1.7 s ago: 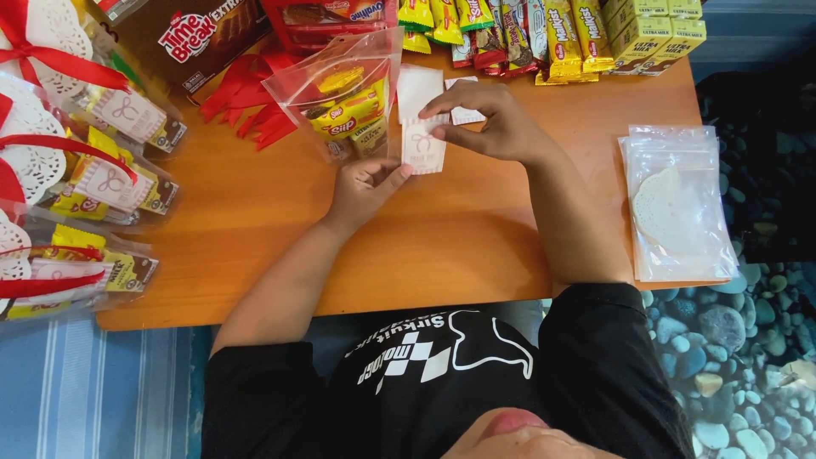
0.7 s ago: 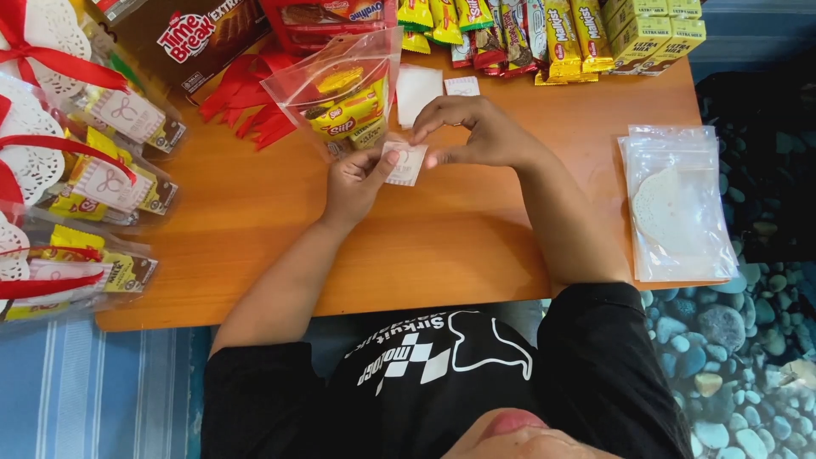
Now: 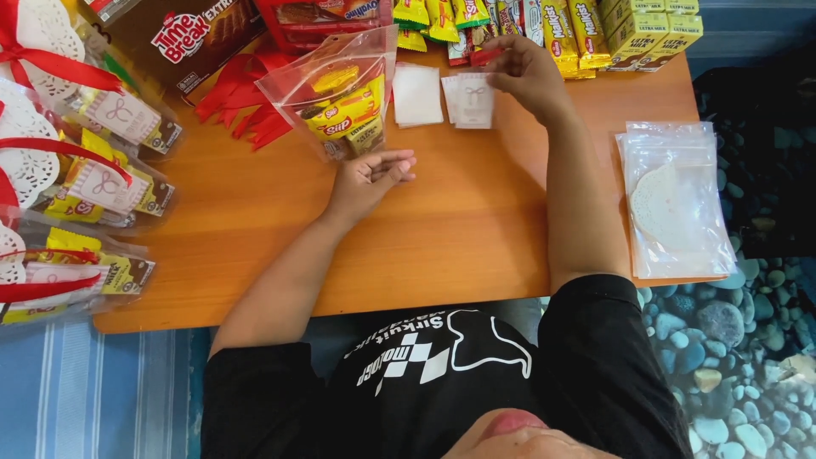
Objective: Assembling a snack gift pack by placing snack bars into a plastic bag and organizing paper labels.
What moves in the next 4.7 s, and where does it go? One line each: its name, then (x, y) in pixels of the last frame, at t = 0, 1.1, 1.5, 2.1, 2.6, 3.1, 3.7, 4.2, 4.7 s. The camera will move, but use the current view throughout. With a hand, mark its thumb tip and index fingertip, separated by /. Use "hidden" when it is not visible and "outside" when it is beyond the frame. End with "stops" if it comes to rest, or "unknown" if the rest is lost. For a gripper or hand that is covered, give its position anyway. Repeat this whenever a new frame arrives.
pink bow label in a clear sleeve: (474, 101) hidden hidden hidden (499, 109) stops
pink bow paper label: (451, 97) (451, 97) (454, 98) (453, 98) (415, 159) (414, 153) (410, 159) (401, 163) (403, 150)
small clear label sleeve: (417, 94) (417, 94) (417, 94) (417, 94) (417, 94) (417, 94) (416, 104) (443, 111) (413, 142)
right hand: (488, 81)/(485, 51) (460, 122)/(457, 105) (462, 90)/(464, 97) (446, 115)/(453, 122) (405, 166)/(417, 161) (429, 110)/(428, 112) (435, 113)/(437, 98) (443, 135)/(449, 107) (424, 150)/(417, 129)

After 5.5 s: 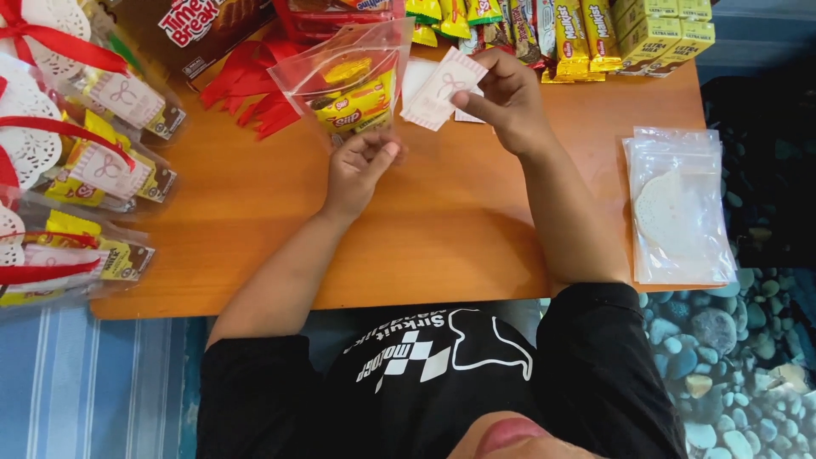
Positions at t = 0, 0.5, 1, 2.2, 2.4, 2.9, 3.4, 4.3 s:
pink bow paper label: (445, 89) (444, 85) (431, 100) (411, 153) (410, 153) (430, 133) (515, 108) (510, 107)
small clear label sleeve: (441, 93) (439, 91) (427, 107) (411, 153) (410, 153) (430, 133) (514, 108) (509, 107)
left hand: (393, 147)/(395, 143) (401, 152)/(400, 141) (401, 150)/(398, 138) (392, 144)/(393, 134) (392, 145)/(393, 135) (400, 150)/(393, 122) (401, 149)/(404, 136) (312, 135)/(250, 120)
right hand: (455, 96)/(467, 83) (453, 93)/(464, 79) (442, 106)/(452, 92) (418, 139)/(413, 128) (415, 144)/(416, 127) (445, 113)/(447, 86) (528, 89)/(535, 71) (483, 64)/(494, 65)

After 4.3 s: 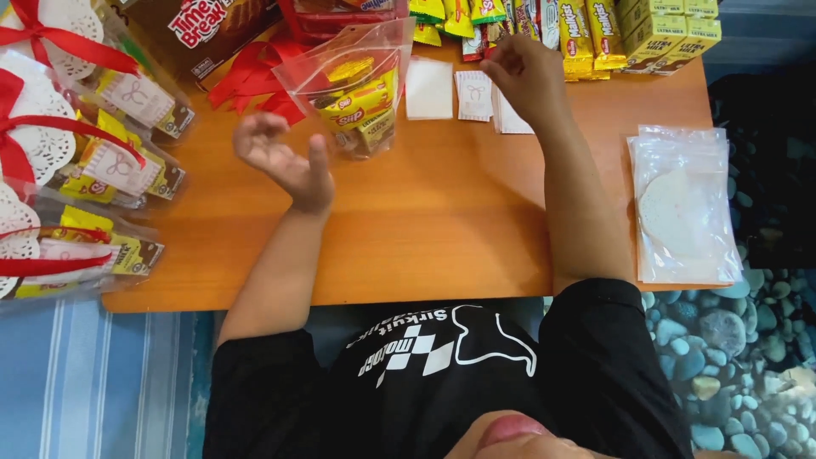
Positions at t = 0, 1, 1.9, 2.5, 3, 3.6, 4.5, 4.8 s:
clear zip pouch of snacks: (352, 89) (359, 105) (383, 119) stops
yellow Siip snack packet: (360, 103) (366, 119) (385, 126) stops
left hand: (312, 134)/(252, 120) (364, 130)/(349, 109) (380, 136)/(370, 112) stops
right hand: (483, 63)/(494, 65) (500, 121)/(526, 83) (501, 121)/(532, 71) stops

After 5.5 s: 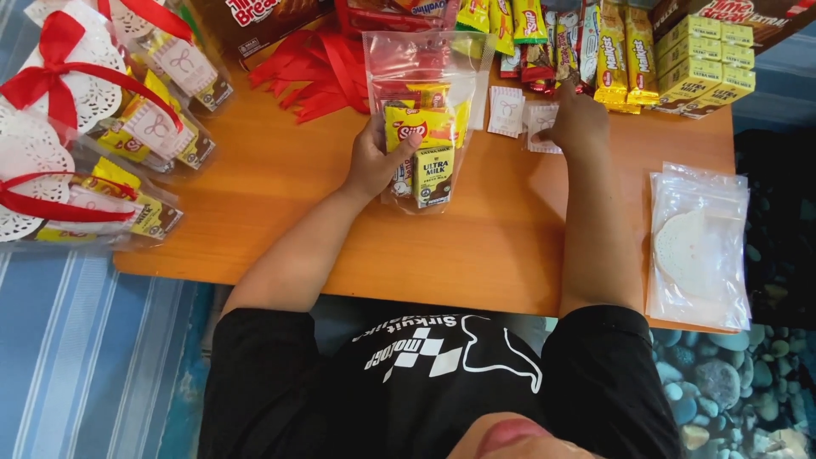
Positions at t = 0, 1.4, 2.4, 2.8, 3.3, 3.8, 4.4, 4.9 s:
pink bow paper label: (543, 128) (543, 128) (554, 120) (569, 98) (571, 36) (576, 21) (562, 36) (568, 34)
small clear label sleeve: (542, 128) (542, 128) (554, 120) (569, 98) (570, 36) (575, 21) (562, 36) (568, 34)
left hand: (418, 136)/(411, 115) (420, 138)/(411, 116) (418, 139)/(408, 112) (420, 142)/(410, 112) (422, 147)/(408, 108) (422, 149)/(413, 114) (425, 154)/(414, 114) (424, 157)/(413, 115)
right hand: (531, 141)/(562, 101) (530, 139)/(559, 97) (546, 131)/(566, 91) (556, 104)/(578, 76) (576, 18)/(600, 0) (580, 2)/outside (563, 20)/outside (580, 14)/outside

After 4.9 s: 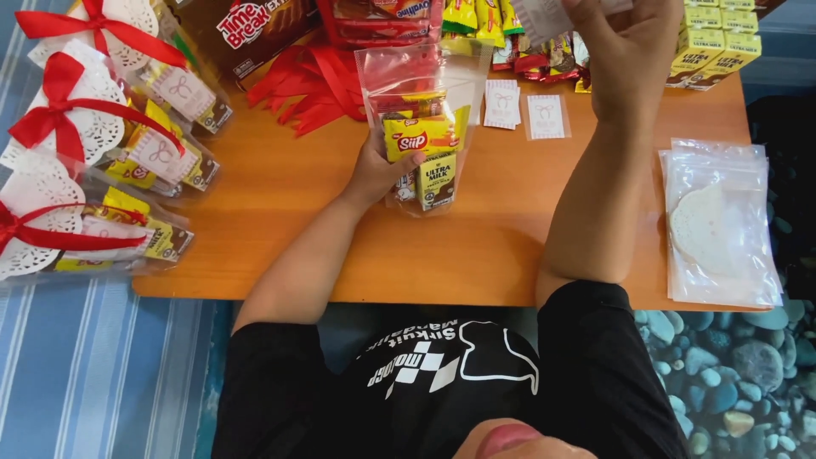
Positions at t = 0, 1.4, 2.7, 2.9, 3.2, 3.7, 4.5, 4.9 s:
pink bow paper label: (555, 13) outside outside (472, 18) (479, 13) (462, 54) (488, 12) (567, 84)
small clear label sleeve: (555, 13) outside outside (472, 18) (479, 13) (462, 54) (488, 12) (567, 84)
clear zip pouch of snacks: (421, 128) (423, 128) (430, 133) (430, 136) (430, 136) (431, 142) (434, 129) (409, 114)
left hand: (423, 155)/(408, 114) (424, 156)/(418, 126) (429, 166)/(423, 136) (429, 166)/(423, 135) (429, 167)/(424, 137) (432, 173)/(427, 139) (434, 176)/(427, 143) (421, 160)/(416, 131)
right hand: outside outside (480, 21)/outside (472, 34)/(492, 4) (481, 28)/outside (464, 68)/outside outside (571, 84)/(574, 50)

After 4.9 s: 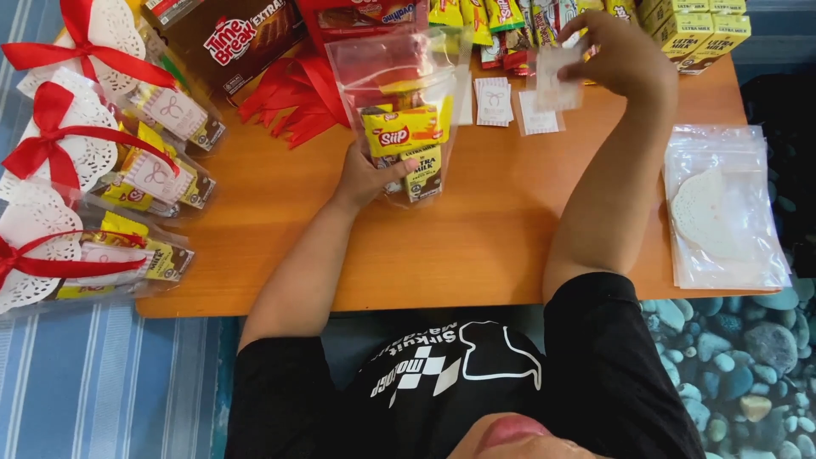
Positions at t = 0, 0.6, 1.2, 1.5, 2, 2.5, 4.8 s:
pink bow paper label: (558, 78) (532, 125) stops
small clear label sleeve: (558, 78) (532, 125) stops
clear zip pouch of snacks: (402, 119) (423, 130) (447, 168) (450, 174) (444, 161) (425, 133) (415, 128)
yellow Siip snack packet: (405, 130) (420, 142) (445, 172) (450, 181) (449, 156) (554, 15) (477, 156)
red and white chocolate snack bar: (393, 180) (390, 176) (410, 190) (411, 195) (412, 183) (395, 153) (578, 40)
left hand: (417, 164)/(411, 135) (421, 178)/(416, 146) (440, 207)/(436, 172) (440, 212)/(442, 184) (438, 206)/(436, 177) (428, 184)/(414, 150) (413, 177)/(407, 136)
right hand: (563, 78)/(564, 44) (523, 22)/(524, 21) (485, 116)/(477, 110) (473, 147)/(472, 135) (460, 138)/(449, 108) outside outside

